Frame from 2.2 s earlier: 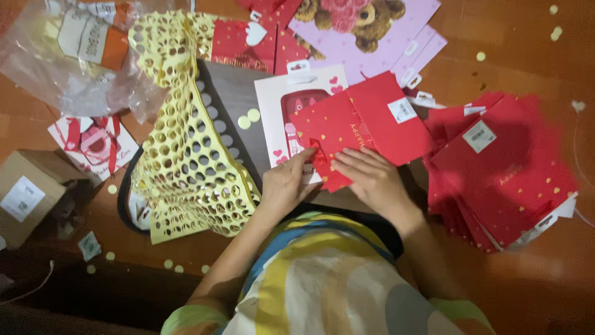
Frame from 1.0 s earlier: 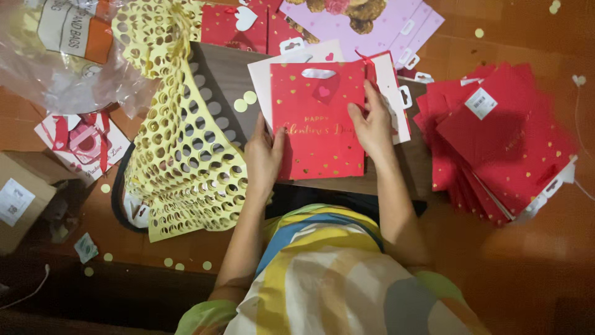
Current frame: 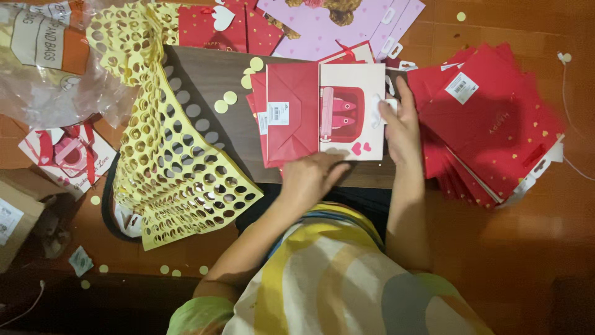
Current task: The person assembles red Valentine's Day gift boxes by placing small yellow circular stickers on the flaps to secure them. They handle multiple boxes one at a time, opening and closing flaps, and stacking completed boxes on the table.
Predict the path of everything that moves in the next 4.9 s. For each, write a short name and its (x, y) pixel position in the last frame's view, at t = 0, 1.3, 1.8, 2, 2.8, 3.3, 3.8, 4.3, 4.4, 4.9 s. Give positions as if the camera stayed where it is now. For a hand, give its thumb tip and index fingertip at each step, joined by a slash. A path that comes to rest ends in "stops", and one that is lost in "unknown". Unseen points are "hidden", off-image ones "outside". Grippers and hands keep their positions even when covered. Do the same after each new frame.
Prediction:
bunch of round yellow stickers: hidden hidden (304, 122) (304, 117) (309, 116) (306, 128) (310, 127) (310, 130) (307, 132) (312, 131)
round yellow sticker: hidden hidden hidden hidden (314, 108) (339, 95) (333, 98) (307, 103) (297, 99) (257, 118)
left hand: (344, 167)/(339, 159) (308, 108)/(316, 110) (300, 104)/(310, 89) (306, 103)/(313, 82) (310, 116)/(313, 81) (305, 104)/(319, 93) (309, 108)/(314, 90) (308, 103)/(321, 98) (304, 106)/(315, 103) (312, 107)/(322, 117)
right hand: (384, 102)/(397, 80) (375, 103)/(384, 80) (333, 107)/(330, 93) (329, 111)/(327, 99) (319, 118)/(316, 102) (344, 97)/(343, 87) (338, 101)/(344, 87) (327, 100)/(327, 91) (308, 101)/(304, 89) (318, 102)/(312, 93)

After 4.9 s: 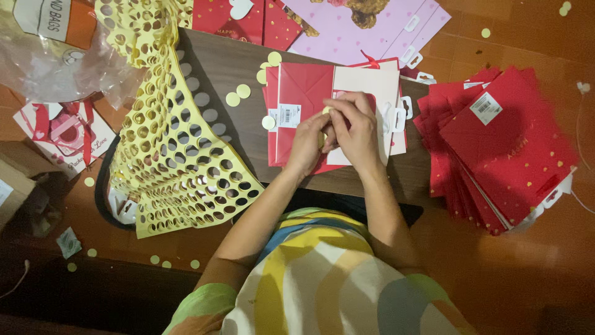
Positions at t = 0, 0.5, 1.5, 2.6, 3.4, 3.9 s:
left hand: (325, 114)/(334, 125) (339, 111)/(346, 122) (344, 115)/(349, 113) (341, 114)/(344, 123) (322, 115)/(318, 117) (332, 112)/(326, 111)
right hand: (333, 111)/(329, 101) (351, 111)/(349, 101) (352, 117)/(352, 103) (355, 125)/(361, 125) (333, 112)/(338, 110) (334, 112)/(338, 108)

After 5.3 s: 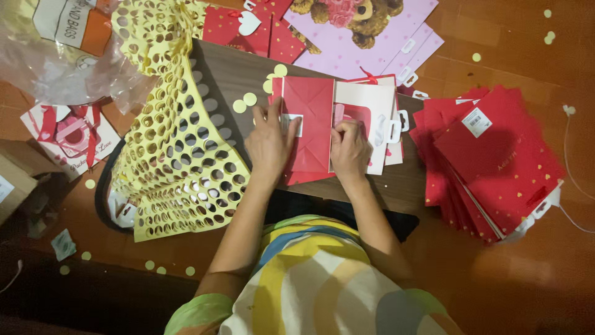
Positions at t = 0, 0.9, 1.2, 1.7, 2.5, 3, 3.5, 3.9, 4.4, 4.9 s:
red Valentine's gift bag with gold hearts: (276, 140) (276, 140) (276, 140) (276, 140) (276, 140) (323, 129) stops
white gift bag with pink backpack picture: (337, 126) (325, 131) (339, 135) (497, 179) (497, 161) stops
left hand: (298, 120)/(280, 100) (279, 139)/(276, 127) (285, 145)/(281, 117) (435, 146)/(436, 121) (384, 166)/(389, 158) (305, 127)/(310, 123) (311, 127)/(314, 114) (322, 128)/(323, 115) (323, 121)/(314, 107) (320, 140)/(311, 125)
right hand: (331, 129)/(341, 129) (354, 143)/(401, 137) (397, 144)/(451, 132) (505, 218)/(567, 253) (432, 166)/(442, 164) (378, 137)/(389, 127) (328, 125)/(332, 124) (325, 126)/(329, 125) (336, 124)/(340, 124) (333, 123)/(337, 122)

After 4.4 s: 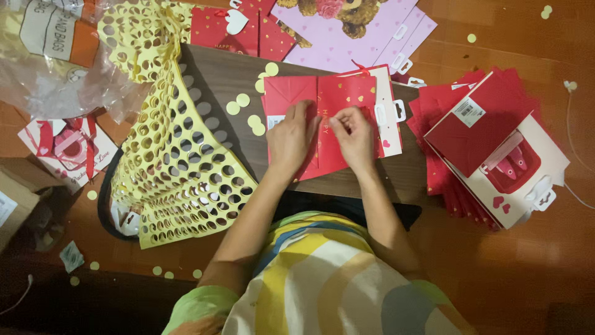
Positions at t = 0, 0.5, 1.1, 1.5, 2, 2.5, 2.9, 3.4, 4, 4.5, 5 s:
bunch of round yellow stickers: hidden hidden hidden (310, 131) (306, 128) (293, 115) hidden hidden hidden hidden hidden
left hand: (318, 118)/(308, 104) (316, 137)/(306, 122) (320, 121)/(318, 111) (313, 117)/(309, 105) (300, 111)/(306, 108) (294, 106)/(296, 95) (304, 113)/(308, 102) (321, 122)/(322, 116) (318, 126)/(318, 113) (312, 128)/(311, 108) (311, 128)/(310, 111)
right hand: (331, 119)/(335, 119) (328, 118)/(332, 117) (323, 120)/(329, 114) (325, 119)/(329, 110) (326, 122)/(330, 112) (322, 123)/(328, 117) (321, 122)/(327, 121) (332, 129)/(335, 127) (334, 128)/(337, 127) (325, 123)/(324, 108) (322, 121)/(326, 117)

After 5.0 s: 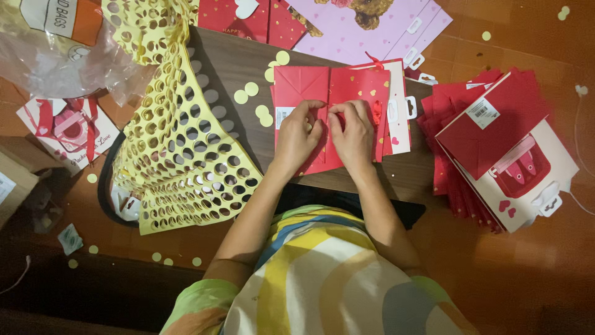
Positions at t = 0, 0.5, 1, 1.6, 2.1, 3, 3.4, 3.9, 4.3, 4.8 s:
red Valentine's gift bag with gold hearts: (331, 116) (331, 116) (331, 116) (330, 118) (328, 135) (482, 140) (473, 151) (461, 150) (465, 146) (468, 148)
bunch of round yellow stickers: hidden hidden hidden (280, 131) (257, 139) hidden hidden hidden hidden hidden
left hand: (319, 123)/(319, 105) (326, 127)/(326, 111) (328, 123)/(328, 118) (300, 118)/(299, 116) (275, 123)/(272, 121) (354, 147)/(354, 146) (428, 170)/(429, 163) (413, 161)/(411, 156) (414, 161)/(410, 157) (420, 159)/(419, 156)
right hand: (331, 115)/(335, 111) (332, 123)/(335, 119) (335, 131)/(350, 101) (318, 176)/(323, 137) (342, 171)/(337, 148) (426, 165)/(464, 147) (436, 168)/(476, 150) (428, 167)/(449, 148) (436, 169)/(452, 149) (446, 167)/(450, 159)

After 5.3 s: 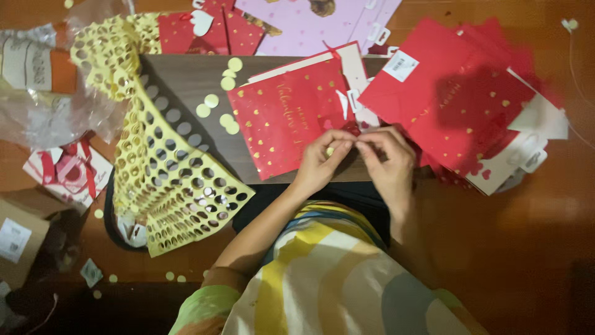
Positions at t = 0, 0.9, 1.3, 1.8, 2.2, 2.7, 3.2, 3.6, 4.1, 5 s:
red Valentine's gift bag with gold hearts: (290, 116) (287, 106) (264, 126) (291, 115) (294, 113) (294, 112) (303, 103) stops
left hand: (347, 144)/(353, 140) (298, 154)/(299, 148) (300, 174)/(300, 170) (294, 144)/(295, 137) (302, 119)/(300, 114) (286, 115)/(279, 100) (303, 102)/(281, 100) (292, 84)/(283, 93) (291, 91)/(282, 98) (297, 98)/(286, 97)
right hand: (360, 144)/(364, 138) (310, 146)/(301, 132) (301, 99)/(293, 82) (310, 98)/(306, 90) (313, 116)/(310, 109) (319, 115)/(324, 112) (324, 93)/(325, 99) (322, 86)/(319, 92) (312, 94)/(310, 96) (300, 99)/(309, 95)

